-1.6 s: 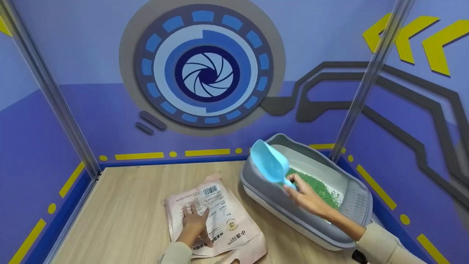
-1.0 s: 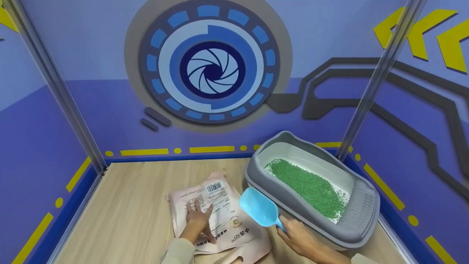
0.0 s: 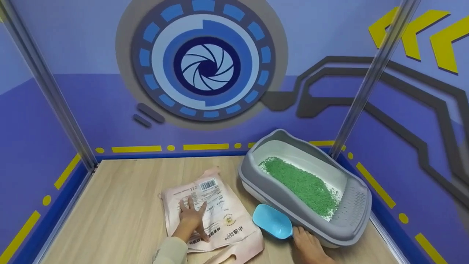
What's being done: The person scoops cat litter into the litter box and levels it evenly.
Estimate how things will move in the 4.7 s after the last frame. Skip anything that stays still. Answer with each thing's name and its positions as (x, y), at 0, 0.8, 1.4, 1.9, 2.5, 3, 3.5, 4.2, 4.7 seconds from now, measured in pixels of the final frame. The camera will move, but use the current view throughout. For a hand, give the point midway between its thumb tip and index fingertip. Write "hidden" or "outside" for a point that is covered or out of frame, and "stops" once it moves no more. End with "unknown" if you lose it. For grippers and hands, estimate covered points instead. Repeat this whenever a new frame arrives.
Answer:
pink cat litter bag: (211, 215) (211, 215) (211, 215) (205, 214) (202, 214) (203, 210) stops
right hand: (297, 234) (243, 241) (239, 244) (247, 235) (248, 225) (248, 211) (244, 227) (241, 236) (241, 231)

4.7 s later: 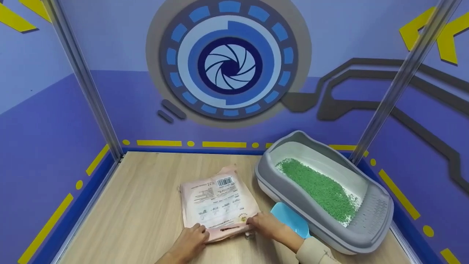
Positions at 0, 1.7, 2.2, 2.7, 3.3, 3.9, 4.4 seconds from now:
pink cat litter bag: (218, 205) (216, 200) (216, 200) (216, 199) (216, 196) stops
left hand: (207, 240) (209, 223) (204, 233) (208, 230) (207, 225) stops
right hand: (255, 229) (248, 216) (252, 217) (251, 217) (251, 215) (253, 225) unknown

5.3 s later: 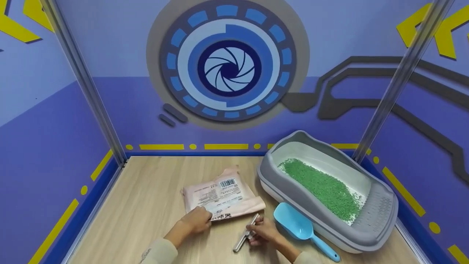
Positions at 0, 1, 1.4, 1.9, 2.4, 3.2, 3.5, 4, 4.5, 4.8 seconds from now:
white bag sealing clip: (246, 232) (243, 224) (244, 221) (243, 219) (242, 214) (237, 223) (238, 224) (236, 225) (237, 224) (255, 198)
right hand: (253, 228) (248, 228) (248, 226) (248, 223) (246, 219) (245, 223) (245, 224) (243, 226) (246, 222) (256, 207)

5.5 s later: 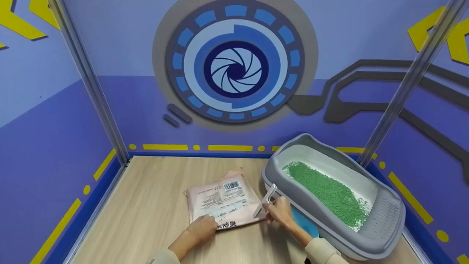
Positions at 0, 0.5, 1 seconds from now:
white bag sealing clip: (265, 201) (248, 225) (246, 222)
right hand: (266, 211) (256, 228) (254, 224)

